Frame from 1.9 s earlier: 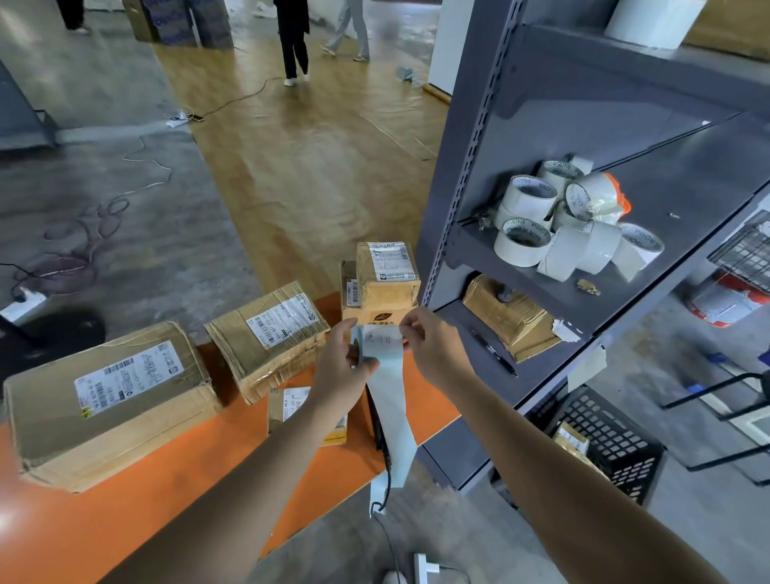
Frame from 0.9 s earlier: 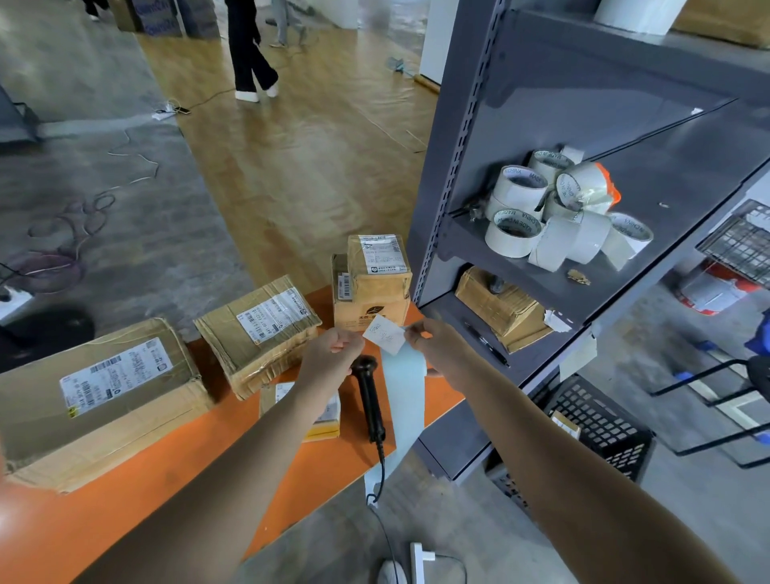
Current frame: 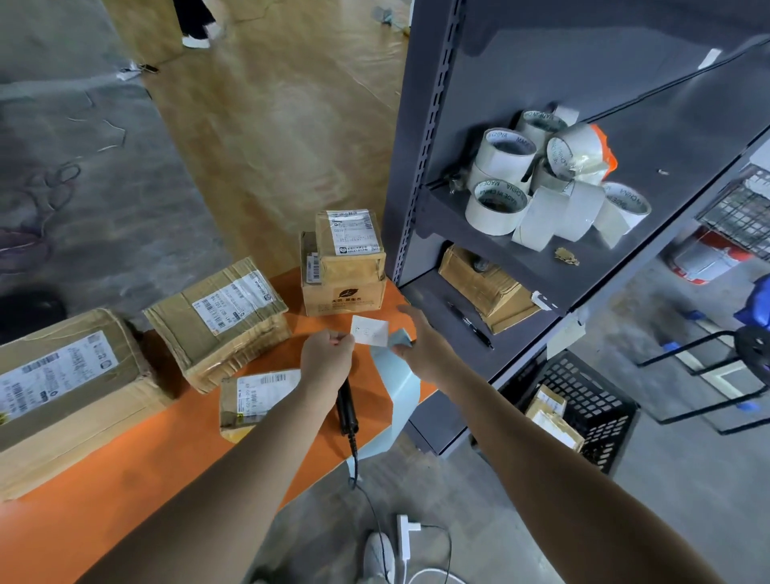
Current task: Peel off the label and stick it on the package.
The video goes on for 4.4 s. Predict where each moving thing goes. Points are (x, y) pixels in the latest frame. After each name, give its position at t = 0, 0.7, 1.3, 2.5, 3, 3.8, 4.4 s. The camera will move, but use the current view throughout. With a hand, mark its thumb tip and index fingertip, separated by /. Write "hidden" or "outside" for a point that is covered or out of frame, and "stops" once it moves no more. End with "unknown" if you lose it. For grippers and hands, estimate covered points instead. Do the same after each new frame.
small white label: (369, 330) (325, 350) (279, 358) (281, 397) stops
left hand: (348, 335)/(351, 338) (311, 357)/(313, 359) (260, 372)/(260, 375) (233, 417)/(225, 411) (256, 413)/(268, 384) (252, 423)/(263, 399) (231, 414)/(233, 399)
right hand: (396, 345)/(395, 311) (365, 372)/(376, 337) (298, 356)/(301, 362) (304, 389)/(307, 399) (306, 396)/(306, 402) (292, 383)/(323, 396) (296, 385)/(311, 398)

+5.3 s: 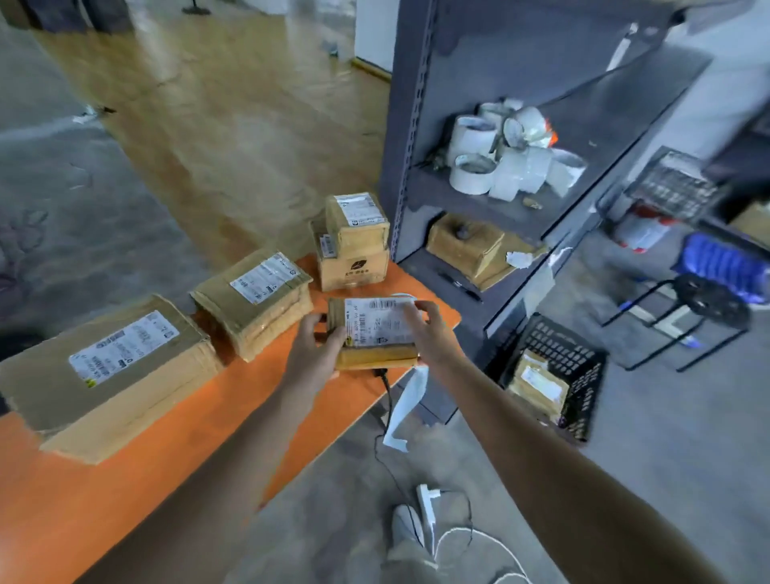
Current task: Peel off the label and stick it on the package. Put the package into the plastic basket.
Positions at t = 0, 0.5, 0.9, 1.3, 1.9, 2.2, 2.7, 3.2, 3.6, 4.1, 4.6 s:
small flat box with yellow side: (373, 331) (546, 426) (741, 500) outside (693, 371) (661, 337) (584, 340) (535, 357) (536, 356) (544, 355) (544, 355)
small white label: (390, 325) (576, 434) outside outside (709, 372) hidden hidden hidden hidden hidden hidden
left hand: (344, 324)/(329, 314) (513, 404)/(501, 387) (715, 471)/(697, 450) outside (678, 356)/(658, 347) (637, 322)/(624, 322) (580, 326)/(566, 325) (548, 343)/(532, 337) (550, 349)/(530, 340) (601, 322)/(571, 313) (687, 314)/(643, 300)
right hand: (404, 303)/(407, 308) (604, 411)/(593, 415) outside outside (719, 360)/(708, 368) (675, 329)/(673, 334) (593, 328)/(596, 332) (538, 344)/(537, 346) (541, 346)/(537, 343) (598, 314)/(589, 303) (679, 296)/(660, 276)

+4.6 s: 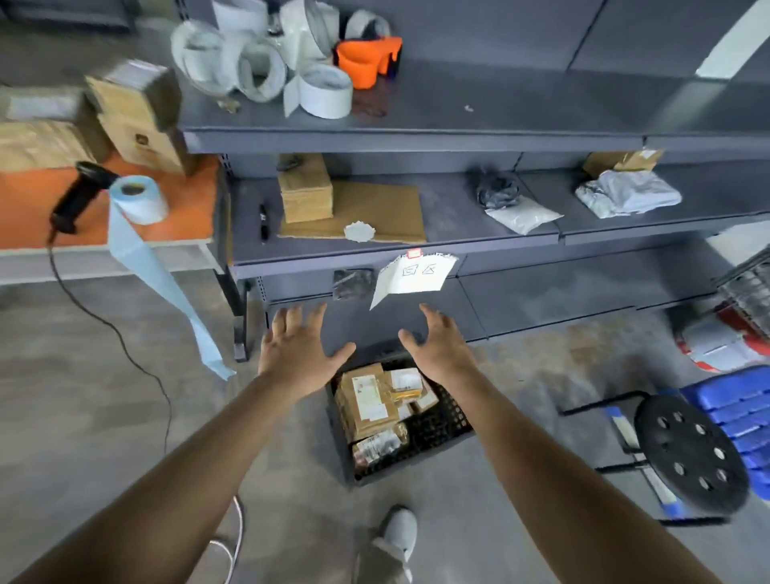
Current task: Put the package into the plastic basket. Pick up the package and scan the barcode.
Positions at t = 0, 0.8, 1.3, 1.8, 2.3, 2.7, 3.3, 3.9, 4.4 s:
small brown cardboard box: (135, 93) (135, 93) (135, 93) (135, 93) (135, 93) (135, 93) (135, 81) (17, 70) (10, 110)
left hand: (352, 340)/(320, 294) outside outside outside outside outside (4, 68)/(23, 61) outside/(2, 77) outside
right hand: (400, 328)/(423, 303) outside outside outside outside (14, 57)/(64, 53) (82, 77)/(141, 82) outside/(13, 49) outside/(27, 93)

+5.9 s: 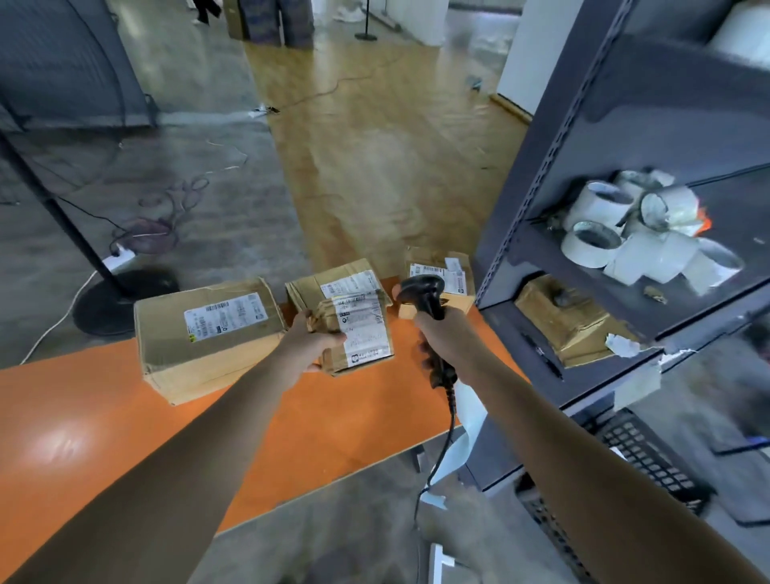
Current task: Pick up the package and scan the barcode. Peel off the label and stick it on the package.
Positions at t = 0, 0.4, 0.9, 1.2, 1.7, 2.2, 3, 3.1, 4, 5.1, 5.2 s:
small brown cardboard box: (355, 331) (364, 334) (370, 339) (370, 344) (368, 363) (364, 383) stops
blue-backed label roll: (472, 360) (472, 360) (472, 360) (472, 360) (472, 360) (472, 360) (472, 360) (476, 359) (452, 328) (361, 334) (360, 335)
black barcode scanner: (431, 323) (422, 320) (422, 326) (423, 328) (431, 347) (420, 378) (424, 385) stops
left hand: (347, 341)/(325, 314) (358, 341)/(337, 313) (361, 345)/(341, 317) (362, 350)/(342, 324) (359, 365)/(342, 343) (353, 382)/(337, 372) (391, 359)/(366, 327) (410, 356)/(383, 323) (433, 334)/(414, 321) (358, 359)/(347, 306) (358, 359)/(347, 306)
right hand: (417, 326)/(416, 332) (404, 320)/(403, 333) (407, 327)/(406, 338) (405, 329)/(404, 340) (416, 345)/(414, 348) (411, 372)/(419, 382) (429, 354)/(435, 358) (443, 351)/(447, 350) (461, 340)/(464, 303) (380, 326)/(376, 316) (380, 324)/(377, 318)

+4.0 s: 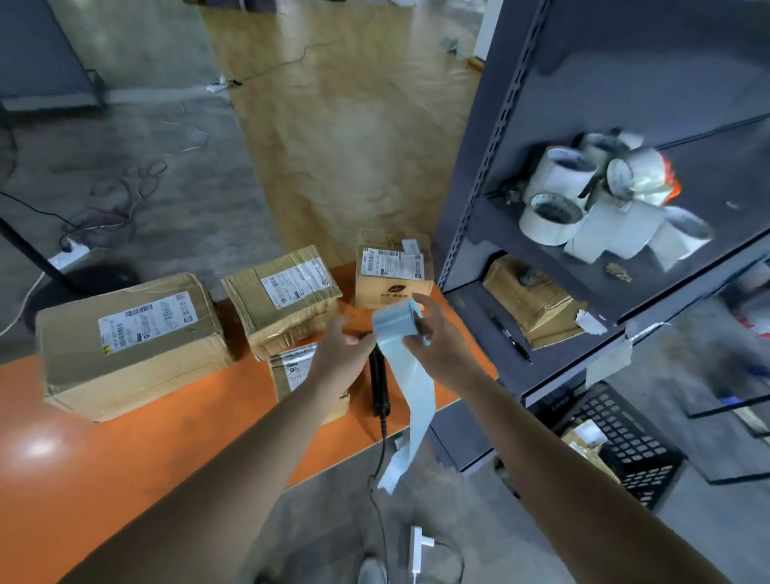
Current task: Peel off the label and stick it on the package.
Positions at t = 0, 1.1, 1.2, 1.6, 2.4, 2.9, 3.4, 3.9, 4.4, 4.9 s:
blue-backed label roll: (397, 323) (287, 338) (288, 339) (290, 336) (285, 341) (329, 343) (359, 344) (379, 340) (418, 354) (415, 356)
small white label: hidden (291, 336) (291, 337) (295, 335) (284, 330) (293, 325) (323, 328) (350, 320) (359, 334) (364, 342)
left hand: (375, 330)/(356, 316) (284, 366)/(267, 307) (284, 366)/(268, 307) (282, 361)/(268, 305) (280, 355)/(265, 319) (275, 338)/(270, 326) (296, 331)/(298, 335) (329, 330)/(334, 331) (344, 344)/(349, 345) (350, 347)/(354, 349)
right hand: (407, 334)/(410, 293) (307, 328)/(303, 316) (307, 325)/(305, 319) (306, 321)/(308, 319) (304, 327)/(302, 331) (316, 324)/(312, 328) (345, 324)/(344, 328) (373, 342)/(369, 309) (405, 358)/(412, 308) (395, 361)/(407, 323)

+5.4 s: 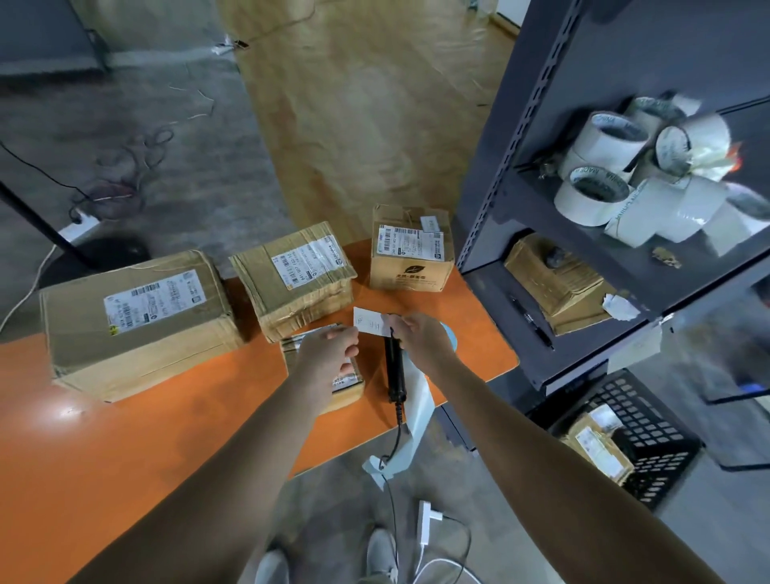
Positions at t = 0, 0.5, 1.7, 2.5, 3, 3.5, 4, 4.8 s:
small brown cardboard box: (325, 367) (325, 367) (325, 367) (325, 367) (325, 367) (323, 368) (325, 352) (593, 570)
small white label: (372, 321) (331, 316) (315, 378) (322, 377) (319, 379) (318, 377) (321, 364) outside
left hand: (355, 331)/(357, 333) (308, 330)/(309, 333) (302, 371)/(289, 389) (302, 366)/(291, 383) (300, 372)/(293, 388) (298, 396)/(297, 383) (297, 359)/(289, 357) (537, 557)/(527, 541)
right hand: (394, 317)/(396, 337) (352, 310)/(350, 319) (336, 365)/(342, 380) (324, 360)/(359, 357) (329, 365)/(355, 365) (339, 374)/(359, 359) (332, 346)/(359, 332) outside

